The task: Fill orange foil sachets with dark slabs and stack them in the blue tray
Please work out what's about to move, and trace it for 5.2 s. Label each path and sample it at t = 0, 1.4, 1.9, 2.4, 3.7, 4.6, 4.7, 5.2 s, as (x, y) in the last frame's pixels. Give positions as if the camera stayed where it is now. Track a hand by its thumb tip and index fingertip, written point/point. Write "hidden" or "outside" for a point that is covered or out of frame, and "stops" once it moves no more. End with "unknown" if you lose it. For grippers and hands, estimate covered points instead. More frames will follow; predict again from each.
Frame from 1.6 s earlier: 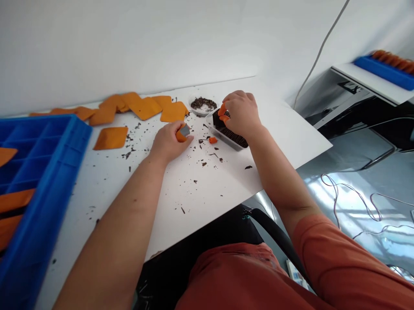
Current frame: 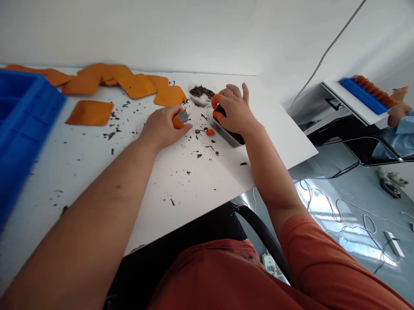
orange foil sachet: (180, 119) (182, 120) (182, 121) (181, 121) (181, 123) (183, 124) (183, 125) (187, 126)
dark slab: hidden hidden hidden (208, 97) (188, 121) (192, 123) stops
left hand: (191, 126)/(185, 120) (192, 127)/(185, 121) (192, 128)/(185, 122) (192, 128)/(185, 121) (194, 132)/(190, 125) (192, 134)/(190, 125) (190, 135)/(191, 124) (190, 137)/(192, 125)
right hand: (219, 114)/(212, 111) (220, 116)/(210, 111) (223, 119)/(218, 115) (216, 98)/(215, 96) (195, 122)/(191, 124) (200, 124)/(191, 122) (200, 123)/(192, 121) (203, 121)/(195, 121)

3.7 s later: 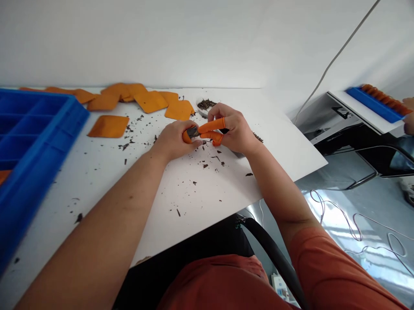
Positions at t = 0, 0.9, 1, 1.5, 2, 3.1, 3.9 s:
orange foil sachet: (189, 134) (191, 135) (191, 136) (194, 137) (194, 137) (197, 137) (193, 126)
left hand: (201, 142)/(197, 136) (199, 145)/(198, 136) (197, 145)/(198, 135) (197, 148)/(199, 135) (197, 147)/(199, 132) (200, 145)/(206, 135) (200, 123)/(199, 127)
right hand: (203, 134)/(199, 135) (207, 135)/(199, 134) (206, 135)/(199, 133) (210, 132)/(202, 132) (213, 131)/(198, 122) (206, 135)/(198, 139) (210, 124)/(204, 119)

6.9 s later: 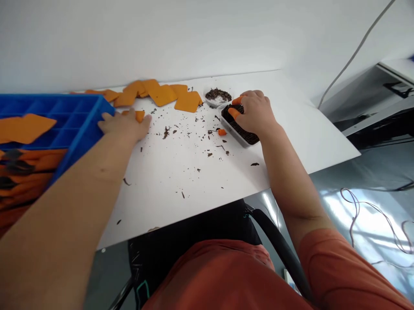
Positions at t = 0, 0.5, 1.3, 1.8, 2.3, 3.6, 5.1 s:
orange foil sachet: (135, 115) (140, 115) (153, 114) (159, 110) (165, 110) (177, 122) (179, 128)
right hand: (232, 110)/(232, 105) (232, 117)/(233, 101) (173, 124)/(174, 110) (188, 111)/(188, 111) (182, 106)/(183, 101) (177, 118)/(185, 119) unknown

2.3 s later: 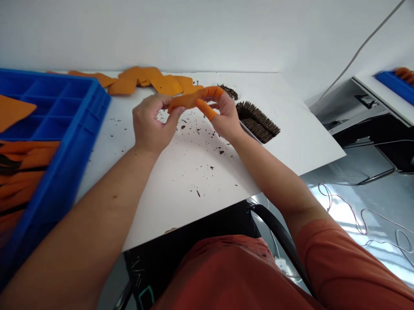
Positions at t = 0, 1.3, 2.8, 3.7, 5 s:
orange foil sachet: (185, 102) (199, 117) (201, 125) (199, 128) (214, 129)
left hand: (181, 106)/(177, 106) (183, 111)/(180, 106) (189, 111)/(186, 110) (187, 115)/(185, 110) (203, 122)/(193, 114)
right hand: (195, 98)/(193, 94) (189, 111)/(197, 113) unknown

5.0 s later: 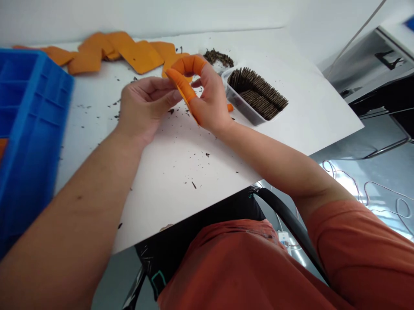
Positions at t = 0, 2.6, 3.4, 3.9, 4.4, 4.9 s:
orange foil sachet: (184, 96) (169, 90) (153, 95) (156, 99) (146, 98) (157, 107)
right hand: (163, 68)/(171, 78) (153, 64)/(172, 76) (152, 86)/(157, 81) (148, 91)/(170, 88) (156, 91)/(164, 87) (164, 115)/(162, 103)

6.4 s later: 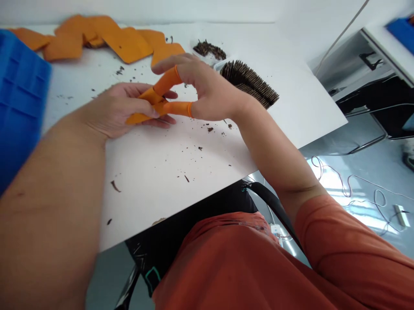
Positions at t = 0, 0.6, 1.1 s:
left hand: (164, 114)/(172, 99) (167, 119)/(175, 102) (168, 125)/(173, 99)
right hand: (162, 106)/(157, 98) (217, 54)/(202, 45) (233, 83)/(221, 67)

